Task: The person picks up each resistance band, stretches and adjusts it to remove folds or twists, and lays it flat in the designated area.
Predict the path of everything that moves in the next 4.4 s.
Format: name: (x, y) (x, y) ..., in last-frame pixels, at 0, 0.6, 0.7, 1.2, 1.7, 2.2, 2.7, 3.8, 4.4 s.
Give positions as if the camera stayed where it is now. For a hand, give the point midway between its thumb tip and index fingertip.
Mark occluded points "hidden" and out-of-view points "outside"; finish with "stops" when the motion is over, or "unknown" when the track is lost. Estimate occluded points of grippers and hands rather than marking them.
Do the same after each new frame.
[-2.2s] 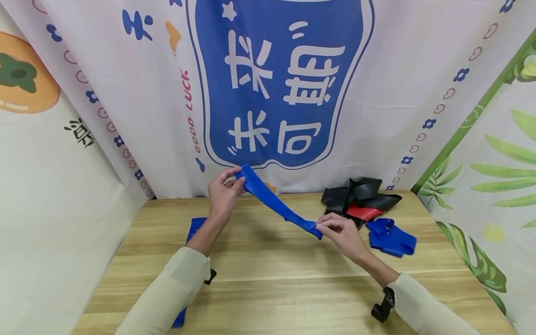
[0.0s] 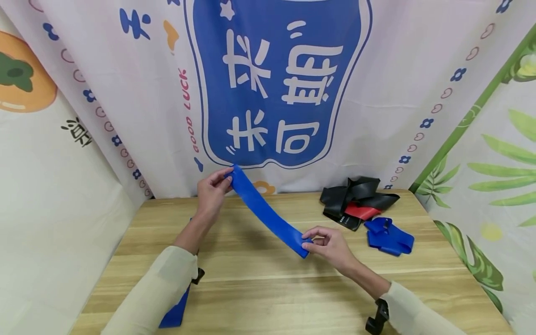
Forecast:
blue resistance band: (266, 215) (258, 223) (257, 224) (247, 231) (236, 240) (230, 247) (223, 251) (212, 259) (211, 261)
left hand: (224, 173) (221, 179) (221, 180) (217, 186) (216, 196) (216, 202) (215, 205) (208, 212) (207, 215)
right hand: (294, 241) (278, 256) (275, 259) (259, 267) (239, 279) (223, 288) (212, 293) (196, 302) (196, 306)

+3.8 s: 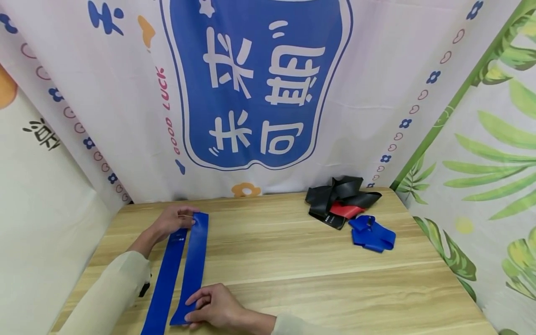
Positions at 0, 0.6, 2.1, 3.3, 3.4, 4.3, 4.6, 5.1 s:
left hand: (191, 216) (191, 219) (205, 213) (260, 222) (262, 224) (301, 235) (314, 237) (334, 239)
right hand: (179, 312) (179, 315) (217, 297) (301, 254) (307, 251) (349, 226) (357, 220) (362, 218)

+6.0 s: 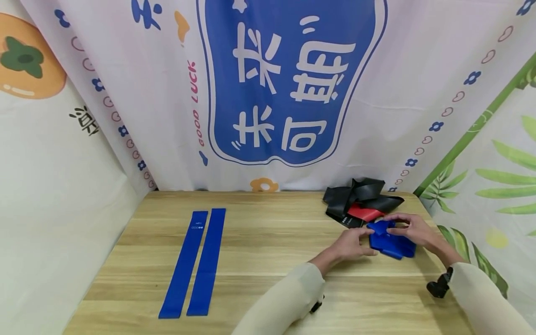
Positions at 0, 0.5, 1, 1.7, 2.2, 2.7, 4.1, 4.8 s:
blue resistance band: (390, 240) (390, 242) (391, 244) (389, 248) (387, 250) (379, 250) (362, 249) (353, 246)
left hand: (368, 241) (367, 240) (368, 242) (366, 246) (363, 245) (354, 241) (332, 240) (325, 240)
right hand: (376, 224) (375, 226) (374, 227) (372, 229) (370, 230) (366, 229) (362, 226) (359, 224)

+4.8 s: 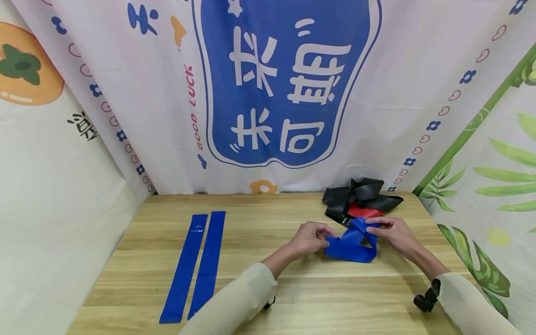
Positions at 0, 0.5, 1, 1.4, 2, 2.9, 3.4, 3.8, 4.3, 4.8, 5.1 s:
blue resistance band: (353, 247) (344, 245) (338, 242) (330, 236) (324, 235) (319, 233) (318, 232) (318, 231) (316, 236) stops
left hand: (324, 241) (314, 240) (302, 238) (289, 234) (278, 231) (272, 232) stops
right hand: (358, 224) (356, 221) (357, 216) (357, 214) (353, 216) (352, 214) (351, 211) (353, 210) (349, 212) (345, 210) (341, 210)

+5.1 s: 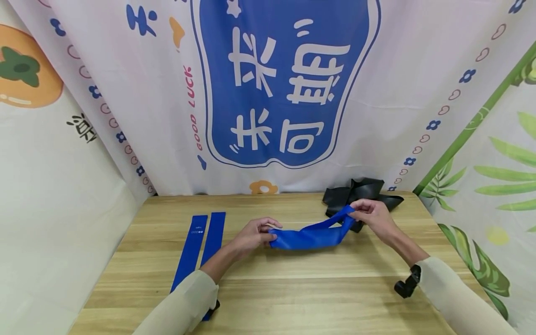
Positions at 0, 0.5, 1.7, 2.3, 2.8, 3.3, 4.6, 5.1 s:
blue resistance band: (314, 237) (310, 230) (312, 220) (311, 216) (310, 217) (310, 218) (309, 212) (309, 212)
left hand: (271, 232) (266, 231) (267, 225) (261, 216) (260, 210) (261, 207) (260, 215) (265, 218)
right hand: (342, 211) (341, 205) (343, 200) (345, 201) (344, 203) (343, 205) (348, 203) (347, 202)

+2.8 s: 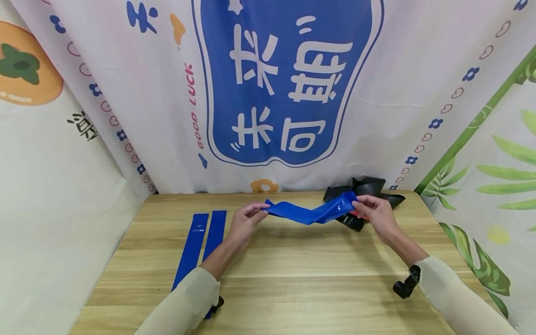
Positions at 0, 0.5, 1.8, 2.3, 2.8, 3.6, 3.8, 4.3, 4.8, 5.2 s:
left hand: (261, 209) (262, 206) (261, 214) (266, 217) (259, 214) (257, 207) (257, 207) (262, 214) (266, 219) (268, 227)

